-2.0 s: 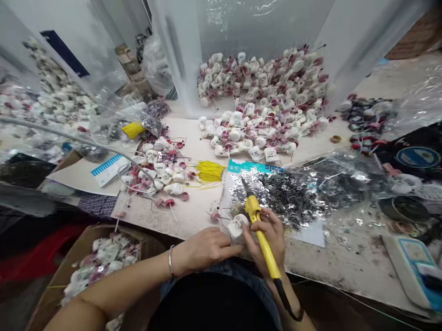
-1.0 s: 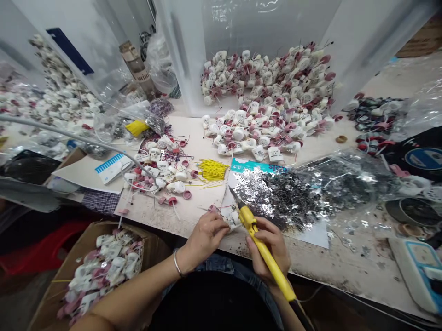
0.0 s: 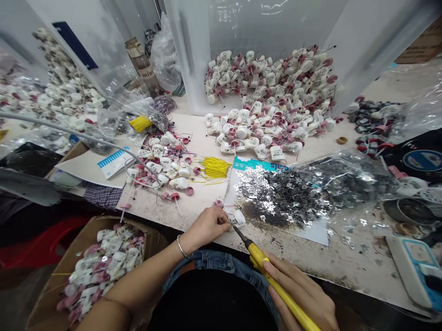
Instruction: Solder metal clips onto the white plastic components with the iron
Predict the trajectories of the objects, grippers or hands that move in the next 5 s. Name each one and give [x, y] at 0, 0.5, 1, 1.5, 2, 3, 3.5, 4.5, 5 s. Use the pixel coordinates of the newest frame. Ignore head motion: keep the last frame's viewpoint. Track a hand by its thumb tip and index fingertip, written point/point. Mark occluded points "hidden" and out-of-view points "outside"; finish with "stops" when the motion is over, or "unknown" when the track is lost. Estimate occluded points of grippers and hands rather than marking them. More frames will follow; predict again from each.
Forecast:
yellow soldering iron: [271, 276] [271, 277] [269, 275] [271, 273] [283, 255] [264, 231] [276, 245] [261, 231] [261, 230]
white plastic component with wires: hidden hidden hidden hidden hidden hidden [241, 130] [234, 215] [238, 212]
right hand: [278, 285]/[265, 265] [278, 284]/[263, 265] [276, 283]/[261, 263] [279, 283]/[265, 261] [272, 250]/[276, 239] [252, 223]/[255, 229] [266, 236]/[269, 245] [247, 225]/[250, 228] [242, 223]/[250, 224]

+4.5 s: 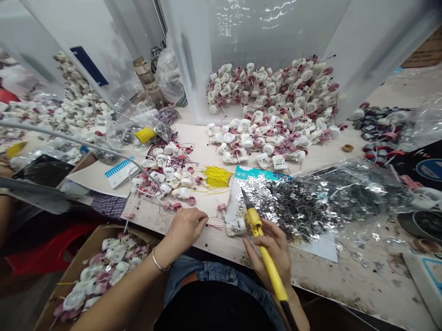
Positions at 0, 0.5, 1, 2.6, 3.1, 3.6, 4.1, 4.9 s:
yellow soldering iron: [263, 246] [263, 245] [276, 265] hidden [267, 245] [277, 251] [287, 266] [288, 269]
white plastic component with wires: [236, 227] [240, 224] [243, 225] [245, 224] [243, 232] stops
left hand: [209, 220]/[211, 221] [231, 229]/[230, 233] [233, 229]/[233, 233] [238, 226]/[238, 228] [238, 216]/[239, 219] [241, 210]/[240, 215] [241, 210]/[240, 213] [239, 214]/[237, 215]
right hand: [249, 239]/[252, 243] [244, 237]/[252, 238] [268, 262]/[275, 246] unknown

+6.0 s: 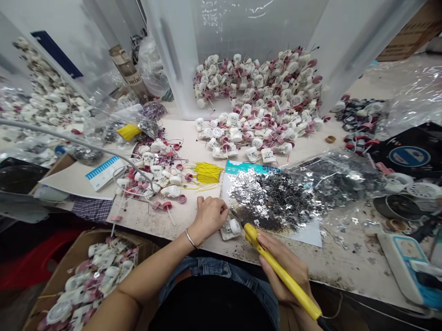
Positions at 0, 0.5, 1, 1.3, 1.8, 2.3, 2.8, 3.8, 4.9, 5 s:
yellow soldering iron: [269, 259] [267, 259] [260, 236] [254, 224] [284, 256] [292, 280] [289, 279] hidden [255, 233] [255, 230]
white plastic component with wires: [231, 229] [231, 230] [230, 230] [231, 231] [231, 231] [231, 231] [231, 231] [231, 231] [238, 220] [239, 218]
left hand: [226, 210]/[226, 214] [225, 210]/[226, 215] [227, 211]/[226, 215] [212, 191]/[213, 194] [228, 206]/[229, 210] [247, 213]/[245, 218] [247, 212]/[244, 219] [242, 213]/[242, 216] [231, 234]/[232, 234] [234, 225]/[235, 226]
right hand: [265, 258]/[259, 239] [264, 257]/[257, 238] [255, 232]/[251, 232] [249, 219]/[244, 216] [277, 254]/[287, 241] [290, 283]/[293, 268] [285, 282]/[290, 267] unknown

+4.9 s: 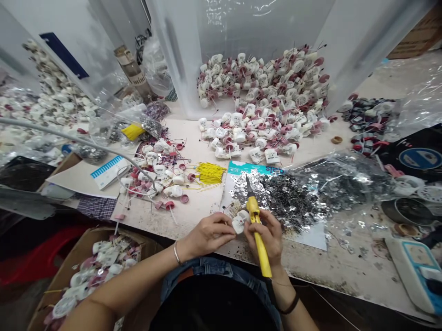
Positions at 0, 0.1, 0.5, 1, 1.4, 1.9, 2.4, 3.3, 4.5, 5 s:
yellow soldering iron: [258, 234] [257, 231] [254, 241] [273, 265] [275, 283] [269, 282] [271, 252] [265, 235] [296, 258] [264, 245]
white plastic component with wires: hidden hidden hidden hidden hidden hidden hidden hidden [236, 207] [238, 218]
left hand: [233, 235]/[235, 235] [237, 226]/[238, 227] [236, 224]/[238, 227] [230, 226]/[232, 229] [232, 225]/[231, 232] [231, 224]/[229, 233] [231, 224]/[229, 232] [152, 240]/[147, 232] [242, 212]/[233, 209] [219, 226]/[218, 229]
right hand: [249, 225]/[249, 228] [246, 224]/[248, 227] [247, 228]/[245, 233] [271, 269]/[273, 254] [281, 297]/[275, 275] [277, 294]/[266, 271] [258, 244]/[258, 249] [249, 221]/[254, 230] [281, 243]/[285, 255] [253, 231]/[251, 236]

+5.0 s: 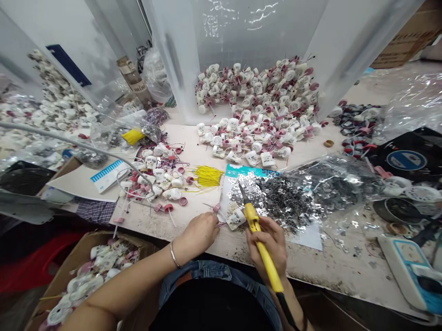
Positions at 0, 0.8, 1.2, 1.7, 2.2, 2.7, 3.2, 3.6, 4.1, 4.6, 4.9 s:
yellow soldering iron: [260, 245] [255, 237] [260, 241] [279, 275] [277, 282] [279, 283] [287, 270] [261, 241] [263, 246] [278, 252] [284, 264]
white plastic component with wires: [235, 219] [237, 224] [239, 225] [240, 224] [241, 224] [242, 224] [242, 224] [243, 227] [241, 234] [243, 230] [240, 233]
left hand: [217, 227]/[216, 231] [222, 227]/[224, 228] [233, 229]/[236, 237] [231, 226]/[232, 230] [232, 228]/[235, 232] [234, 228]/[237, 233] [235, 228]/[235, 230] [234, 223]/[233, 228] [240, 219]/[237, 223] [239, 209]/[239, 214] [236, 216]/[236, 220]
right hand: [250, 232]/[248, 236] [245, 231]/[247, 236] [242, 229]/[251, 237] [279, 281]/[276, 264] [281, 293]/[273, 271] [286, 295]/[275, 273] [277, 265]/[287, 251] [251, 231]/[250, 234] [252, 235]/[256, 243] [265, 239]/[268, 243] [277, 261]/[282, 243]

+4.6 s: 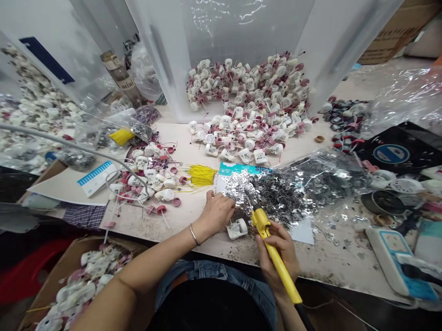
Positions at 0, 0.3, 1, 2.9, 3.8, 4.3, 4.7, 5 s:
yellow soldering iron: [271, 249] [276, 261] [274, 269] hidden [271, 270] [277, 271] [275, 268] [271, 272]
white plastic component with wires: [237, 229] [234, 232] [234, 234] stops
left hand: [232, 208]/[232, 213] [229, 215]/[230, 218] [229, 214]/[227, 222] [247, 220]/[246, 226] [229, 211]/[228, 218] stops
right hand: [258, 237]/[261, 241] [270, 258]/[274, 240] [270, 266]/[262, 249] unknown

